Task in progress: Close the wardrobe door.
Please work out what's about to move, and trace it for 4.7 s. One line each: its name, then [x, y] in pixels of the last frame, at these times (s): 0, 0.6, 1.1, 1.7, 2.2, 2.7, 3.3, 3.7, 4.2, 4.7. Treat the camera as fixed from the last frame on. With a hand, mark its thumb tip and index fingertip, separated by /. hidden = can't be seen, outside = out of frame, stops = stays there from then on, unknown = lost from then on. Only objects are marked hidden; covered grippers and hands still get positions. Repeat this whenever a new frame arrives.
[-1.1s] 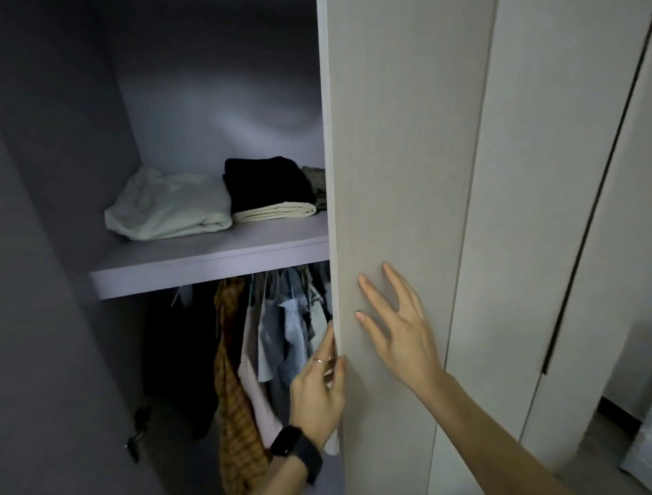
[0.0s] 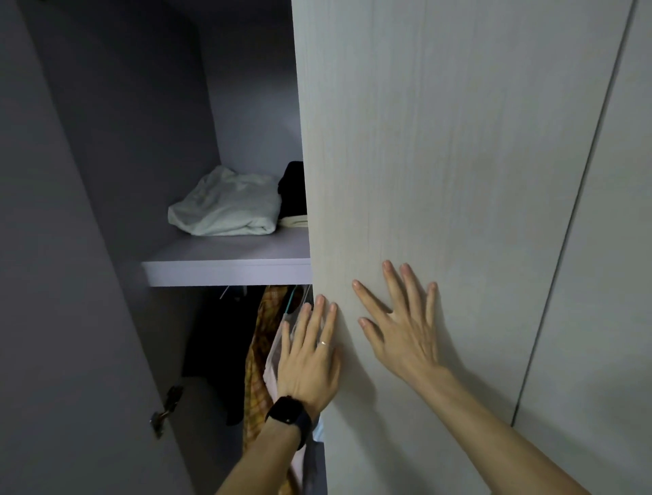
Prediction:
wardrobe door with long black handle: [61, 327] [61, 327] [61, 327] [61, 327] [61, 327] outside [0, 361] [104, 356] [164, 311] [181, 265]
plain light wood-grain wardrobe door: [433, 245] [436, 218] stops
left hand: [335, 354]/[329, 305] [273, 385]/[261, 347] outside outside outside outside outside outside [248, 388]/[227, 376] [293, 315]/[277, 320]
right hand: [365, 316]/[364, 277] [327, 360]/[324, 330] [187, 469]/[168, 440] outside outside outside outside outside/[141, 456] [253, 474]/[251, 443] [282, 406]/[291, 371]

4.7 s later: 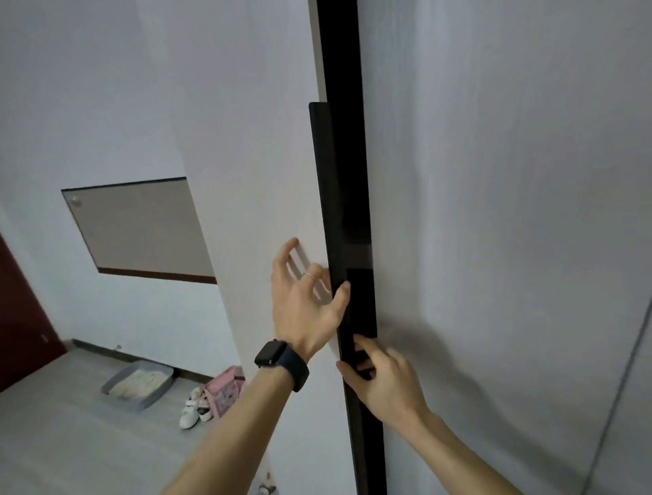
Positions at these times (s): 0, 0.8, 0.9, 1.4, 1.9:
wardrobe door with long black handle: [265, 240] [272, 203] [272, 198] [275, 199] [274, 194]
left hand: [348, 286]/[335, 289] [375, 255]/[364, 253] [376, 252]/[366, 250] [378, 252]/[363, 247] [357, 253]/[352, 220]
right hand: [337, 364]/[349, 339] [372, 314]/[375, 313] [371, 307]/[379, 303] [371, 316]/[387, 310] [394, 270]/[408, 236]

